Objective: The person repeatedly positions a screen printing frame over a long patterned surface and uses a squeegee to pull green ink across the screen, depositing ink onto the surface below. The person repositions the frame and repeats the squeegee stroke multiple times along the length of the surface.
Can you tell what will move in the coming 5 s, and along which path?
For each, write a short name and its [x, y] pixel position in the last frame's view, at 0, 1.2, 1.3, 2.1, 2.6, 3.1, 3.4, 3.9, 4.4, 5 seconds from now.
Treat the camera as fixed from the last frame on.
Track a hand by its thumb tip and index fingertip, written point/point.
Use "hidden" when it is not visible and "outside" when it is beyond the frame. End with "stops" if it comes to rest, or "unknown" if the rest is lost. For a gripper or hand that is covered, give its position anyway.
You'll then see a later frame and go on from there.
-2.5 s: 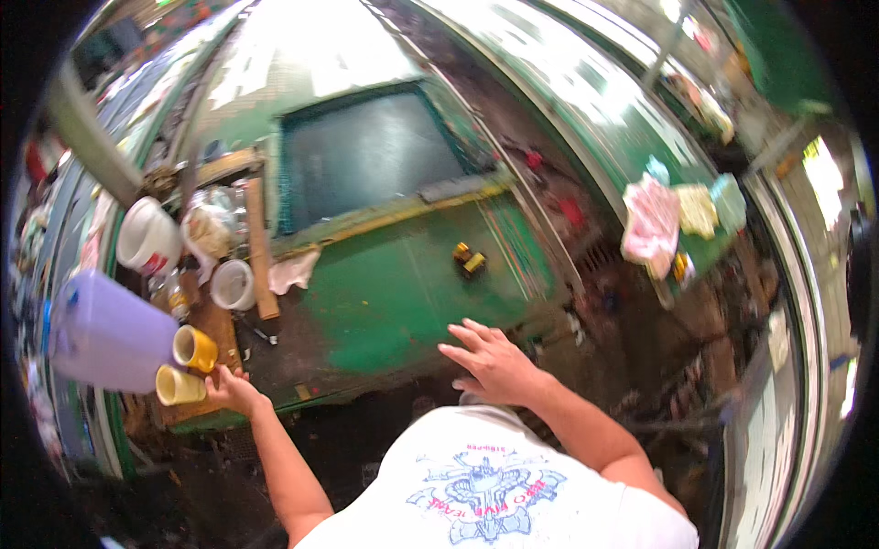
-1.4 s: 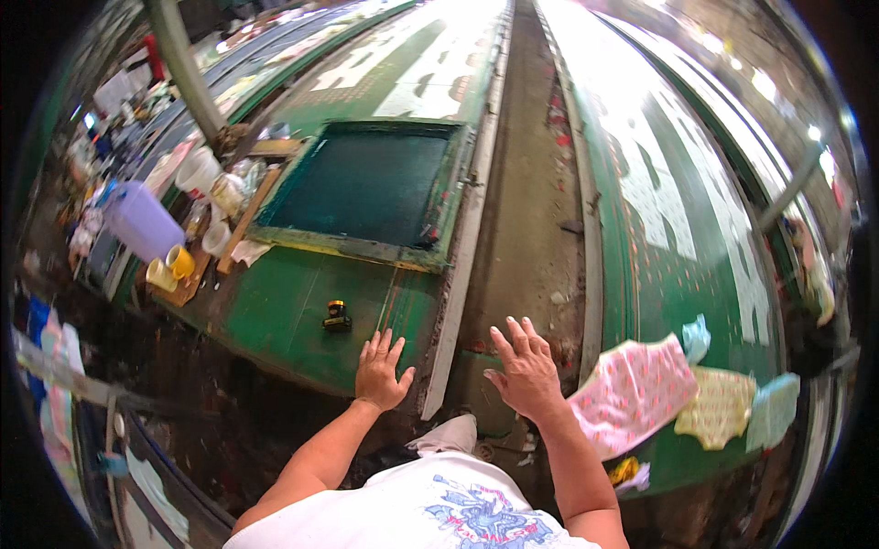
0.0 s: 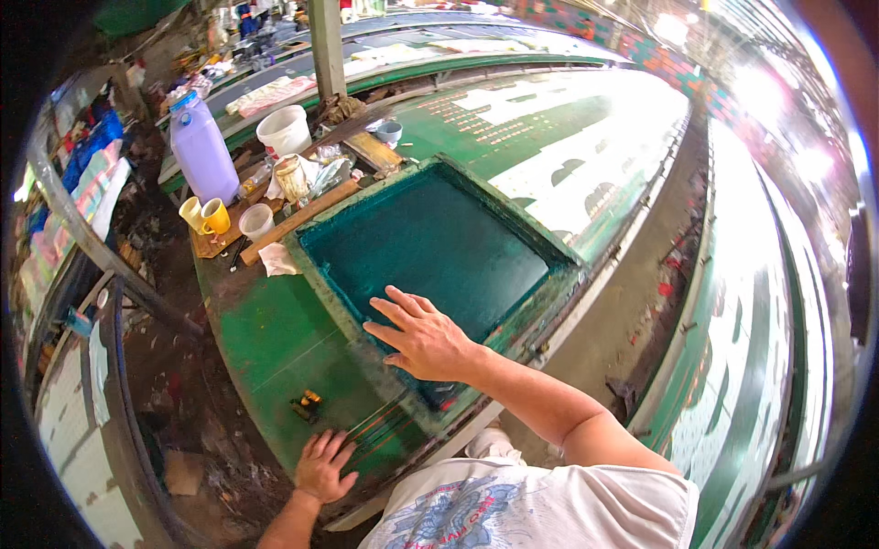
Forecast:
green screen printing frame: [429, 261] [429, 261] [429, 261] [432, 272] [438, 271] [438, 266] [454, 250] [436, 180] [432, 206] [429, 264]
left hand: [357, 473]/[352, 447] [324, 374]/[310, 368] [310, 377]/[300, 380] [301, 388]/[303, 404] [308, 367]/[303, 385] [310, 366]/[298, 383] [291, 372]/[278, 383] [264, 241]/[245, 260] [259, 273]/[248, 299] [290, 367]/[291, 382]
right hand: [390, 364]/[368, 325] [548, 226]/[545, 208] [542, 217]/[540, 200] [546, 231]/[542, 229] [558, 263]/[555, 270] [567, 256]/[562, 268] [570, 241]/[564, 257] [576, 155]/[557, 169] [568, 209]/[550, 218] [564, 253]/[552, 261]

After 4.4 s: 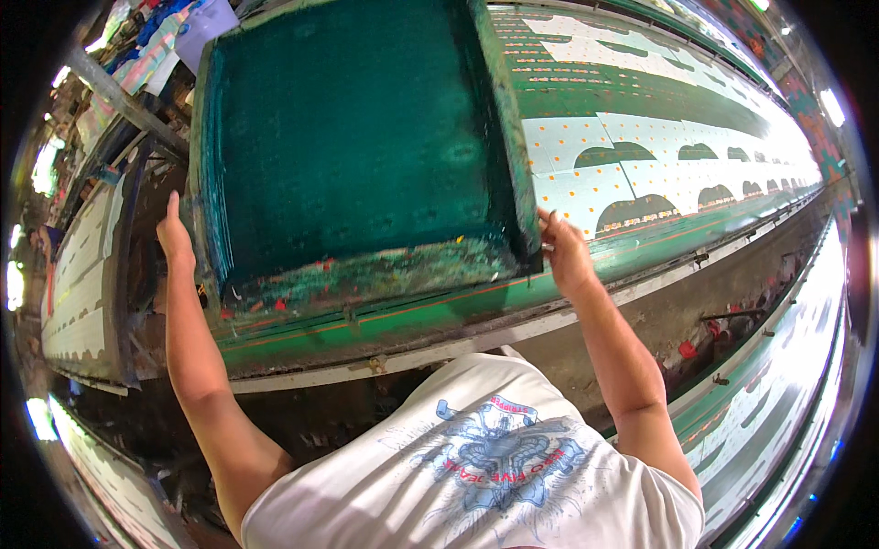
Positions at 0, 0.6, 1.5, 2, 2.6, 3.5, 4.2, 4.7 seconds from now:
green screen printing frame: [357, 144] [355, 203] [355, 202] [358, 212] [350, 216] [356, 213] [351, 215] [342, 211]
long ink-stained squeegee: [374, 272] [374, 272] [374, 272] [374, 272] [367, 319] [365, 320] [351, 190] [343, 176]
left hand: [172, 190]/[179, 202] [204, 260]/[213, 268] [214, 255]/[225, 274] [228, 258]/[234, 276] [229, 254]/[237, 275] [235, 248]/[247, 259] [235, 262]/[242, 271] [231, 269]/[237, 279]
right hand: [552, 212]/[531, 210] [525, 264]/[515, 262] [507, 258]/[515, 252] [497, 265]/[505, 236] [398, 340]/[375, 321] [392, 328]/[367, 309] [362, 194]/[343, 180] [358, 174]/[342, 170]

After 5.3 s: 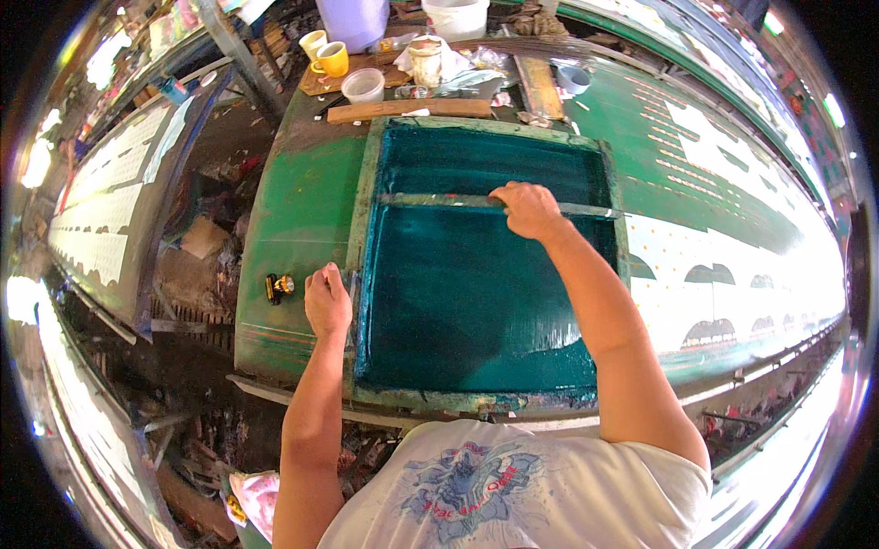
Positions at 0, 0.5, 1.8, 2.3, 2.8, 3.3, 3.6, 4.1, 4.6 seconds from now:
green screen printing frame: [488, 258] [493, 260] [509, 258] [511, 267] [531, 263] [657, 252] [708, 263] [723, 276] [740, 278]
long ink-stained squeegee: [494, 205] [497, 315] [544, 392] stops
left hand: [332, 264]/[331, 273] [339, 248]/[342, 267] [316, 233]/[307, 235] [347, 226]/[330, 221] [356, 223]/[335, 212] [434, 194]/[399, 181] [586, 219]/[542, 207] [638, 240]/[603, 223] [689, 250]/[655, 228]
right hand: [509, 212]/[493, 199] [509, 322]/[494, 306] [603, 368]/[608, 352] [595, 360]/[596, 351] [630, 352]/[611, 353] [732, 323]/[716, 322] [752, 319]/[739, 319] [760, 323]/[748, 323] [764, 326]/[755, 322]

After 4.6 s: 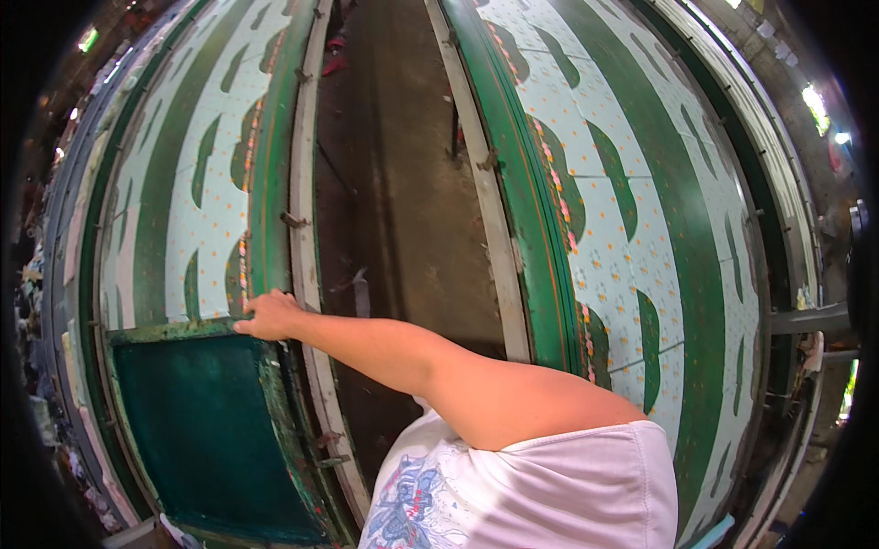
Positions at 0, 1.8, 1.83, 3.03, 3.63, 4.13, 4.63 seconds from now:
green screen printing frame: [213, 439] [233, 427] [231, 427] [230, 424] [229, 428] [228, 431] [228, 419]
long ink-stained squeegee: [291, 446] [290, 441] [289, 440] [195, 419] [182, 416] [233, 425] [285, 430]
left hand: [248, 546]/outside [259, 521]/[283, 507] [258, 520]/[282, 506] [270, 524]/[282, 525] [265, 514]/[265, 532] [258, 521]/[262, 527] [257, 520]/[262, 520]
right hand: [235, 336]/[248, 317] [292, 422]/[283, 428] [292, 420]/[284, 427] [198, 412]/[194, 423] [182, 407]/[182, 414] [236, 415]/[231, 422] [297, 426]/[280, 431]

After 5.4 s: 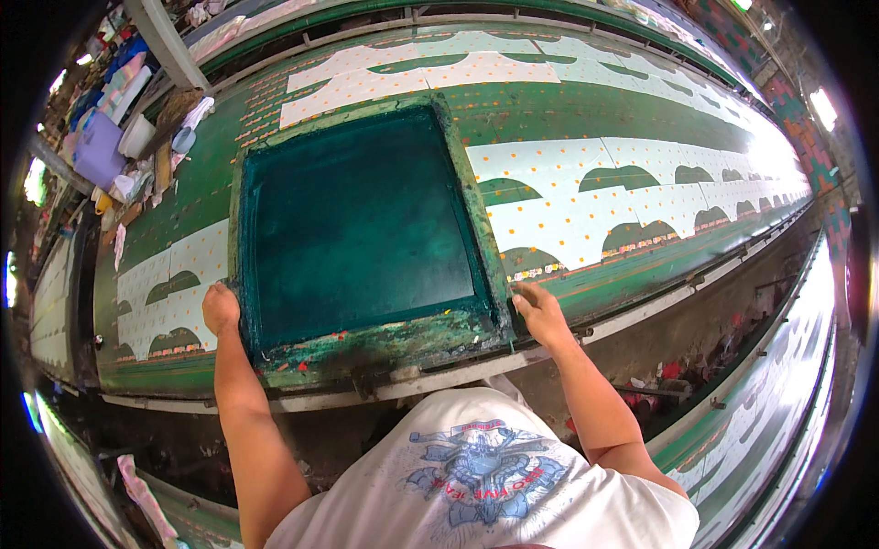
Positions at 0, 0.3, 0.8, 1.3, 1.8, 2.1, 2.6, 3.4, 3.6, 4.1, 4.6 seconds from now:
green screen printing frame: [364, 236] [360, 236] [372, 235] [457, 203] [609, 176] [637, 178] [649, 177] [632, 186] [638, 186] stops
long ink-stained squeegee: [378, 343] [378, 343] [378, 343] [378, 343] [378, 343] [378, 343] [378, 343] [663, 258] [665, 248] [667, 253] [651, 215]
left hand: [220, 280]/[221, 288] [218, 278]/[222, 297] [210, 275]/[224, 301] [229, 240]/[235, 250] [425, 184]/[442, 198] [505, 186]/[518, 202] [544, 187]/[547, 204] [557, 187]/[551, 221] [562, 186]/[553, 216] [577, 186]/[558, 203] [576, 189]/[557, 203]
right hand: [514, 298]/[518, 283] [508, 299]/[510, 293] [514, 292]/[507, 290] [598, 243]/[590, 242] [687, 220]/[679, 223] [703, 218]/[700, 226] [711, 227]/[706, 232] [685, 268]/[683, 253] [687, 251]/[683, 240] [683, 252]/[672, 244] [661, 216]/[651, 205]

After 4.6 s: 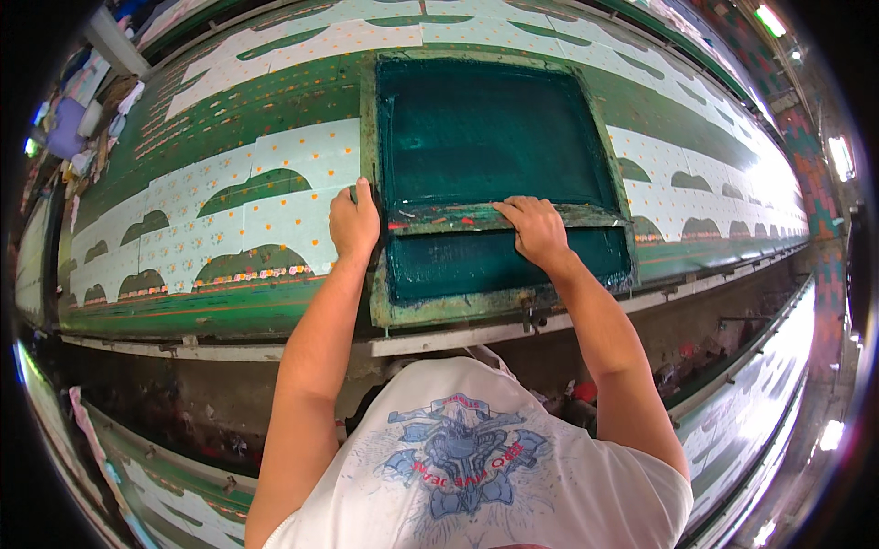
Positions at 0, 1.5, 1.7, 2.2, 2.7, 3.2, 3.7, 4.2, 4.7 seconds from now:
green screen printing frame: [494, 176] [488, 177] [490, 176] [495, 182] [499, 183] [489, 178] [515, 176] [513, 173] [529, 178]
long ink-stained squeegee: [505, 217] [485, 102] [491, 127] [510, 226] [517, 280] [528, 285] stops
left hand: [362, 179]/[356, 193] [352, 190]/[342, 202] [352, 183]/[346, 195] [354, 176]/[344, 186] [355, 175]/[343, 184] [339, 181]/[324, 199] [335, 184]/[317, 207] [340, 191]/[316, 212] [313, 180]/[317, 209]
right hand: [517, 221]/[497, 204] [498, 106]/[478, 98] [505, 134]/[485, 124] [519, 234]/[503, 218] [511, 301]/[506, 269] [608, 251]/[610, 234] [624, 210]/[618, 194] [642, 196]/[626, 184] [632, 186]/[624, 168]

